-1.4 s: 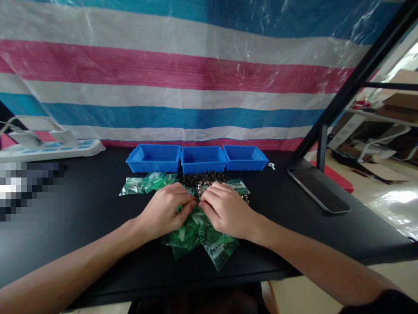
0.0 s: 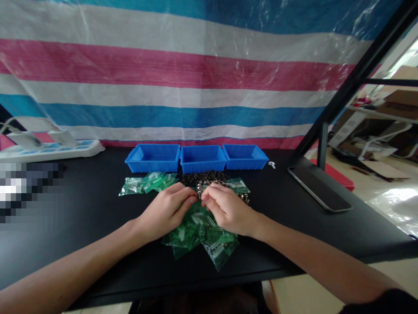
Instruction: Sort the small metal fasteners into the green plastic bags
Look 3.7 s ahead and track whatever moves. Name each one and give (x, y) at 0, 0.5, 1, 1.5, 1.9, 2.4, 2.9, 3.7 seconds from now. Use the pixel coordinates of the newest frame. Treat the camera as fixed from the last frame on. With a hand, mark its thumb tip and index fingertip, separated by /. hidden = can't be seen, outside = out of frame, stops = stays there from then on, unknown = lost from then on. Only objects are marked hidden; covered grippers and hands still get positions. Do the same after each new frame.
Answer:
left hand: (194, 197)/(196, 202) (194, 198)/(196, 205) (195, 199)/(195, 208) (198, 205)/(199, 211) (199, 206)/(198, 213) (194, 203)/(197, 205) (196, 203)/(199, 204) (195, 203)/(201, 206)
right hand: (204, 199)/(206, 208) (204, 199)/(205, 207) (204, 200)/(207, 209) (209, 206)/(206, 209) (210, 208)/(207, 214) (203, 202)/(206, 213) (206, 203)/(208, 209) (205, 204)/(205, 207)

